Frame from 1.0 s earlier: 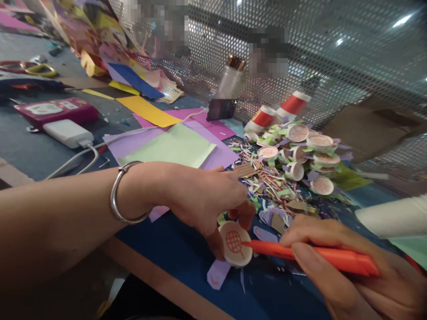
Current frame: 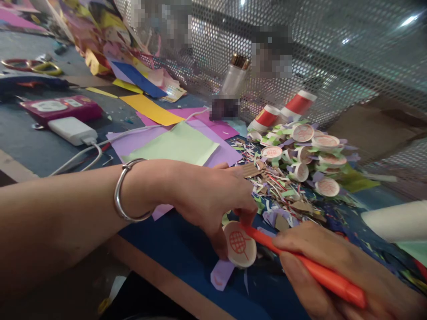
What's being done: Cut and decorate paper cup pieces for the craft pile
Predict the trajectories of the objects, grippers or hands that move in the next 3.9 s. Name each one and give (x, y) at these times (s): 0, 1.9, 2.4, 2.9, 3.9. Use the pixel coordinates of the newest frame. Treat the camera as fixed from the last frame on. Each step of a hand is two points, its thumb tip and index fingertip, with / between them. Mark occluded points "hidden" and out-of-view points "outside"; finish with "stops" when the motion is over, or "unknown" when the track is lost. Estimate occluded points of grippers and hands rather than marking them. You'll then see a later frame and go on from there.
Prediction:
orange marker pen: (302, 263) hidden hidden (309, 271) (312, 253)

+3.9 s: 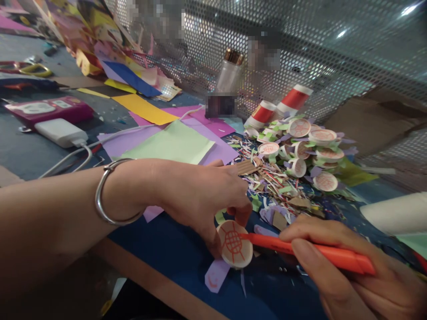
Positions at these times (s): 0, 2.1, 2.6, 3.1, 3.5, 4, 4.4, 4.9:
orange marker pen: (308, 251) hidden hidden (313, 255) (319, 259) (311, 252) (302, 252) (295, 254)
left hand: (222, 262)/(241, 230) (219, 260)/(239, 229) (219, 259)/(239, 229) (221, 261)/(241, 230) (220, 258)/(240, 229) (220, 249)/(239, 229) (219, 258)/(240, 228) (219, 259)/(238, 230)

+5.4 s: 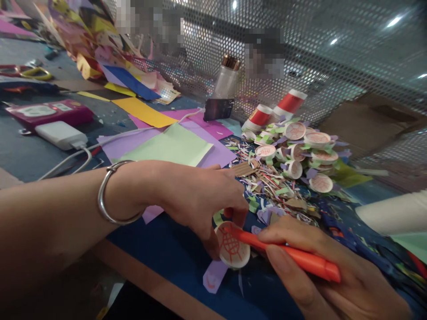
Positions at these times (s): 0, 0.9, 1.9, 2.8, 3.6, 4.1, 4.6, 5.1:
orange marker pen: (287, 252) (290, 264) (284, 261) (294, 270) (294, 272) (304, 270) (307, 270) (310, 269)
right hand: (271, 246)/(263, 244) (270, 253)/(260, 251) (271, 251)/(264, 257) (280, 250)/(279, 267) (284, 253)/(281, 270) (293, 250)/(283, 262) unknown

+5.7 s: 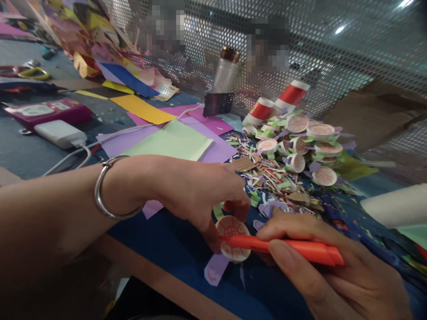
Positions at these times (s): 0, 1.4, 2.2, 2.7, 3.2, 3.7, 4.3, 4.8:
orange marker pen: (282, 248) (316, 261) (291, 251) (286, 244) (281, 237) (275, 230) (343, 236) (261, 234)
patterned paper cup bottom with purple tabs: (234, 239) (233, 239) (233, 239) (232, 238) (231, 238) (233, 239) (234, 236) (277, 172)
left hand: (221, 254)/(237, 226) (219, 251)/(240, 225) (218, 252)/(237, 223) (217, 237)/(237, 225) (221, 242)/(233, 226) (218, 254)/(234, 221) (219, 251)/(240, 222) (268, 190)/(273, 156)
right hand: (270, 238)/(264, 241) (296, 240)/(292, 256) (279, 246)/(263, 237) unknown

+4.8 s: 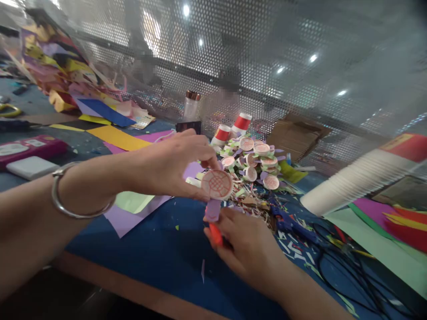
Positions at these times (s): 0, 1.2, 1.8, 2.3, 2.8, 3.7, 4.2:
orange marker pen: (216, 234) (200, 235) stops
patterned paper cup bottom with purple tabs: (217, 185) (226, 169) (228, 175) (221, 184) (221, 190) (224, 172) (232, 168)
left hand: (210, 198)/(215, 174) (231, 183)/(214, 164) (225, 167)/(217, 150) (221, 182)/(224, 163) (224, 200)/(232, 174) (229, 179)/(226, 160) (223, 168)/(212, 151)
right hand: (212, 231)/(204, 222) (243, 185)/(238, 190) (239, 189)/(238, 196) (235, 194)/(235, 203) (240, 187)/(238, 193) (226, 193)/(226, 195) (233, 181)/(234, 188)

